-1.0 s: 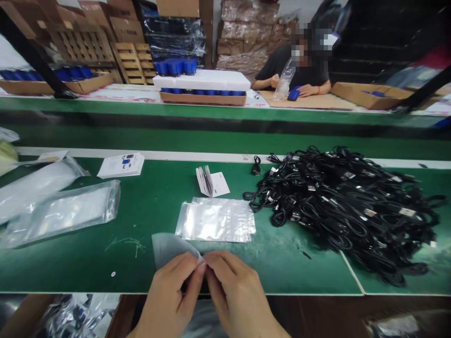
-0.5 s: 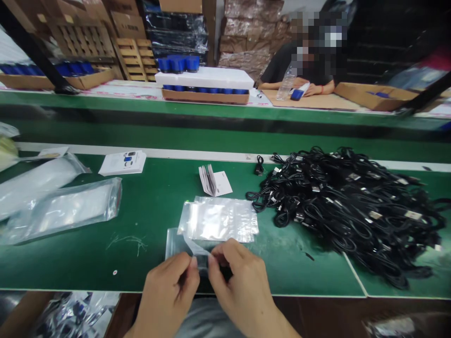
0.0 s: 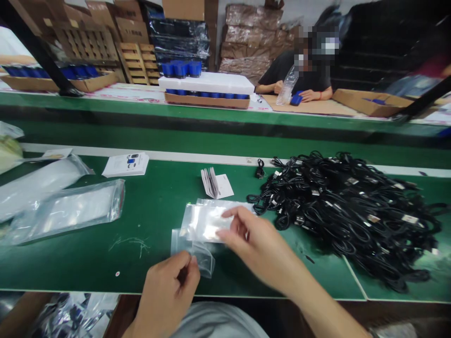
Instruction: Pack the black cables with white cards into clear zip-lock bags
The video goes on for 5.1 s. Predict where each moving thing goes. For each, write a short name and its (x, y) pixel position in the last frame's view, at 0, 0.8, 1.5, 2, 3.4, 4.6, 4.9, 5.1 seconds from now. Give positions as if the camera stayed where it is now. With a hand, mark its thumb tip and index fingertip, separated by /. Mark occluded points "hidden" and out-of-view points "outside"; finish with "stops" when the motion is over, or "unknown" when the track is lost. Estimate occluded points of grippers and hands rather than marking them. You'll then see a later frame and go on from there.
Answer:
clear zip-lock bag: (192, 252) (178, 234) (171, 220) (181, 225) (186, 259) (193, 251) stops
white printed card: hidden (226, 213) (192, 275) (200, 290) (182, 256) (191, 246) (188, 242) (191, 241)
coiled black cable: hidden hidden hidden hidden hidden (216, 271) (212, 271) (209, 263)
left hand: (192, 257)/(183, 286) (177, 242)/(183, 258) (162, 242)/(166, 262) (175, 243)/(170, 268) (201, 284)/(207, 294) (201, 264)/(208, 271) (200, 269)/(205, 272) (203, 277)/(209, 280)
right hand: (219, 225)/(220, 217) (235, 206)/(237, 219) (179, 300)/(185, 291) (216, 292)/(201, 280) (204, 273)/(199, 277) (227, 280)/(219, 304) (224, 276)/(207, 277) (220, 276)/(205, 275)

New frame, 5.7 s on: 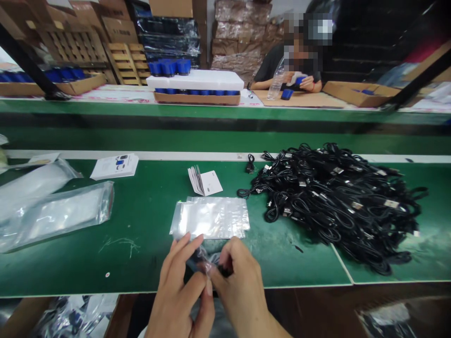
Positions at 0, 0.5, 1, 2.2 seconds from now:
clear zip-lock bag: (199, 261) (193, 280) (198, 276) (196, 289)
white printed card: (192, 257) (194, 287) (198, 284) (196, 305)
coiled black cable: (204, 263) (192, 277) (197, 279) (197, 305)
left hand: (199, 282)/(208, 295) (202, 275)/(199, 274) (190, 256)/(196, 263) (194, 266)/(204, 270)
right hand: (210, 261)/(215, 263) (207, 266)/(204, 269) (216, 256)/(218, 271) (197, 269)/(180, 277)

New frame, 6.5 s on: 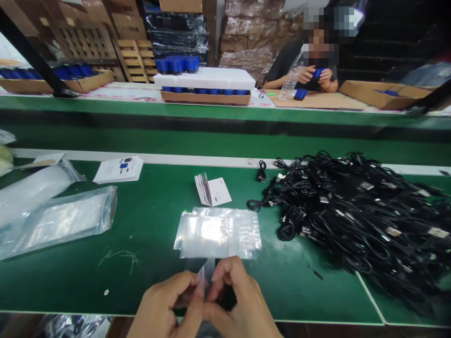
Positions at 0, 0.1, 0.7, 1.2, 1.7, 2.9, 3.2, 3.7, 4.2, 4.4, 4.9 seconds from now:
clear zip-lock bag: (206, 276) (205, 272) (198, 264) (193, 249) (190, 244) (183, 228) (183, 228) (186, 251) (187, 251) (188, 242) (187, 241)
white printed card: hidden hidden hidden hidden (214, 191) (197, 276) (202, 270) (189, 252) (184, 246) (186, 242) (186, 240)
coiled black cable: hidden hidden hidden hidden hidden hidden hidden hidden hidden (291, 216) (272, 237)
right hand: (204, 301)/(210, 285) (210, 297)/(203, 276) (221, 287)/(208, 291) (208, 200)/(214, 196) (219, 182)/(221, 193) (210, 279)/(202, 285) (217, 277)/(208, 275) (221, 260)/(217, 248) (273, 238)/(250, 233) (305, 232)/(284, 221) (271, 221)/(263, 237)

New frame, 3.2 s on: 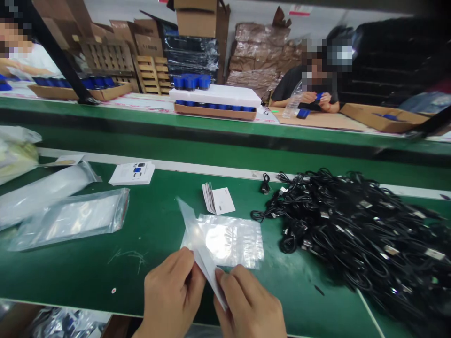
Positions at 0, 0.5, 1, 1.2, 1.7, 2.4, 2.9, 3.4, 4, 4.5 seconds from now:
clear zip-lock bag: (193, 231) (194, 254) (194, 254) (195, 246) (195, 244) (199, 253) (204, 254) (215, 285) (212, 295) (218, 288)
white printed card: (209, 272) (197, 255) (192, 249) (194, 245) (194, 243) (195, 248) (199, 249) (209, 277) (210, 301) (217, 294)
coiled black cable: hidden hidden hidden (294, 228) (276, 245) (227, 286) (216, 276) (214, 294) (211, 302) (218, 291)
left hand: (193, 259)/(194, 285) (200, 282)/(210, 286) (206, 274)/(208, 288) (212, 270)/(209, 291) (211, 264)/(205, 286) (204, 283)/(210, 296) (205, 286)/(216, 297) (211, 305)/(217, 326) (215, 274)/(208, 296) (206, 269)/(209, 276)
right hand: (223, 279)/(214, 278) (227, 264)/(224, 252) (276, 248)/(254, 242) (307, 245)/(287, 232) (275, 230)/(267, 245) (228, 313)/(210, 298) (230, 282)/(223, 297) (219, 287)/(229, 290) (225, 300)/(224, 277) (237, 272)/(242, 289)

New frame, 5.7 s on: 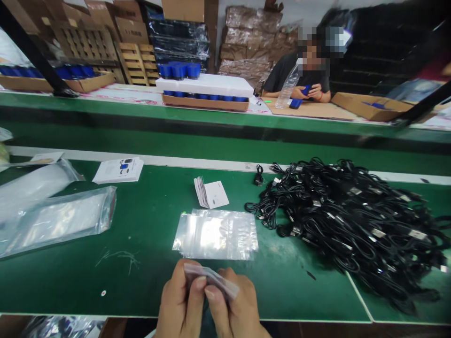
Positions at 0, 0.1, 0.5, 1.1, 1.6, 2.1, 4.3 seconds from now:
clear zip-lock bag: (209, 283) (208, 290) (213, 287) (211, 291) (211, 296) (212, 298) hidden
left hand: (201, 273)/(207, 282) (202, 282)/(205, 291) (209, 273)/(212, 282) (205, 273)/(208, 282) (203, 277)/(206, 284) (202, 277)/(206, 280) (189, 308)/(197, 290)
right hand: (208, 290)/(202, 295) (206, 296)/(204, 304) (221, 270)/(221, 286) (220, 275)/(216, 282) (221, 275)/(216, 285) (216, 276)/(211, 280) (227, 261)/(222, 268)

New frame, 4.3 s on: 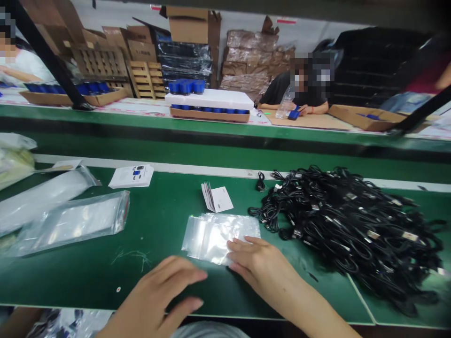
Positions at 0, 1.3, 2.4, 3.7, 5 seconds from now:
clear zip-lock bag: (220, 240) (206, 256) (204, 270) (183, 257) (183, 239)
white printed card: hidden hidden hidden (228, 205) (212, 286)
left hand: (200, 301)/(207, 284) (209, 276)/(212, 264) (208, 280)/(200, 304) (192, 256)/(193, 274) (182, 249)/(179, 271)
right hand: (233, 261)/(228, 268) (210, 270)/(214, 285) (216, 291)/(215, 304) (237, 201)/(242, 215) (219, 292)/(209, 283)

